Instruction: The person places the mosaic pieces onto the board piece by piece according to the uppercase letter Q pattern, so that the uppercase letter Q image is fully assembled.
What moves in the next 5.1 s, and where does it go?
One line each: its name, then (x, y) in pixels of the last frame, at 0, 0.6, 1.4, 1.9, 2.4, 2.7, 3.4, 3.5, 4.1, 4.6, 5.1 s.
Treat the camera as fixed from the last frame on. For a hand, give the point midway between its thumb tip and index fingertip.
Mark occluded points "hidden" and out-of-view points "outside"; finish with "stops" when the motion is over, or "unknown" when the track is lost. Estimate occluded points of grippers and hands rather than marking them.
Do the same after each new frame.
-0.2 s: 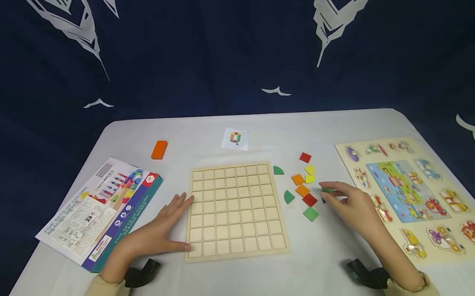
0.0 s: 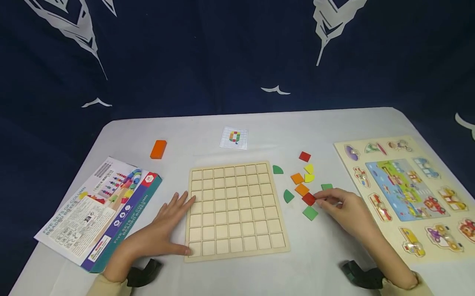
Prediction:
green square tile: (310, 213) (310, 213) (309, 214) (291, 198) (246, 195) (245, 201) stops
right hand: (320, 200) (312, 214) (311, 214) (297, 197) (253, 192) (252, 198) (251, 199) (252, 196) (333, 180) (332, 189) (331, 190)

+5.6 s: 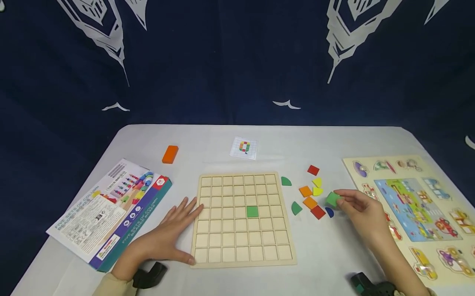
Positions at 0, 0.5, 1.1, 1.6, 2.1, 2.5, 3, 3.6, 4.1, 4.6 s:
green square tile: (333, 199) (276, 188) (254, 198) stops
green quarter-circle tile: (286, 182) (286, 182) (286, 182) (286, 182) (286, 182) (285, 181) (284, 180) (286, 180) (278, 189) (257, 218)
right hand: (340, 196) (285, 186) (261, 194) (259, 195) (258, 195) (285, 179) (289, 179) (293, 179) (285, 188) (266, 216)

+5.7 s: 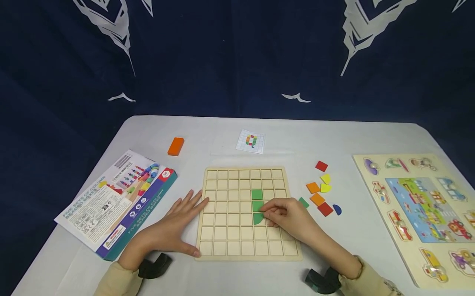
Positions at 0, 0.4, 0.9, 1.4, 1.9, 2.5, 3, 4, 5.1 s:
green quarter-circle tile: (304, 202) (304, 202) (302, 204) (303, 202) (300, 202) (243, 202) (235, 214) stops
right hand: (268, 214) (301, 197) (309, 201) (306, 203) (303, 200) (249, 198) (237, 209) (240, 217) (332, 201)

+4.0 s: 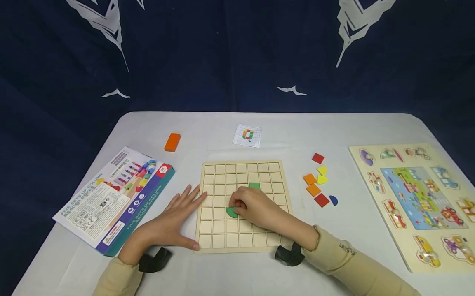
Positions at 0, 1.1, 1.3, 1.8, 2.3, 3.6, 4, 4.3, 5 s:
red square tile: (321, 200) (321, 200) (321, 200) (319, 200) (317, 201) (244, 209) stops
right hand: (238, 210) (328, 192) (329, 197) (326, 201) (323, 202) (251, 204) (251, 208) (260, 197) (325, 184)

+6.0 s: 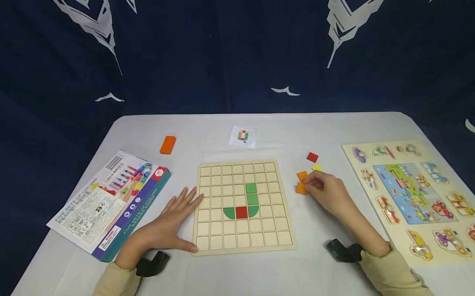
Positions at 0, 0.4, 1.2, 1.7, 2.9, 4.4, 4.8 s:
orange square tile: (301, 188) (281, 180) (229, 199) stops
orange square tile: (302, 175) (302, 175) (302, 175) (302, 175) (302, 177) (228, 184) (228, 190)
right hand: (310, 186) (290, 178) (237, 194) (239, 192) (307, 177) (236, 181) (235, 186)

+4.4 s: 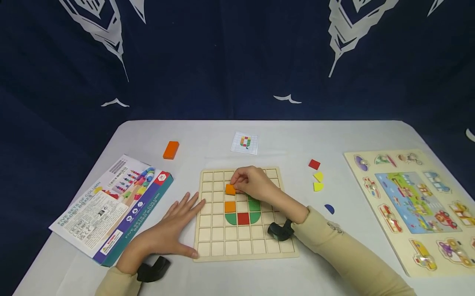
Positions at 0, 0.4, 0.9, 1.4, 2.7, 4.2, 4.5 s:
yellow quarter-circle tile: (318, 187) (318, 187) (317, 186) (317, 186) (254, 177) (230, 185) (230, 185)
right hand: (239, 186) (237, 191) (295, 177) (323, 183) (261, 173) (265, 167) (307, 164)

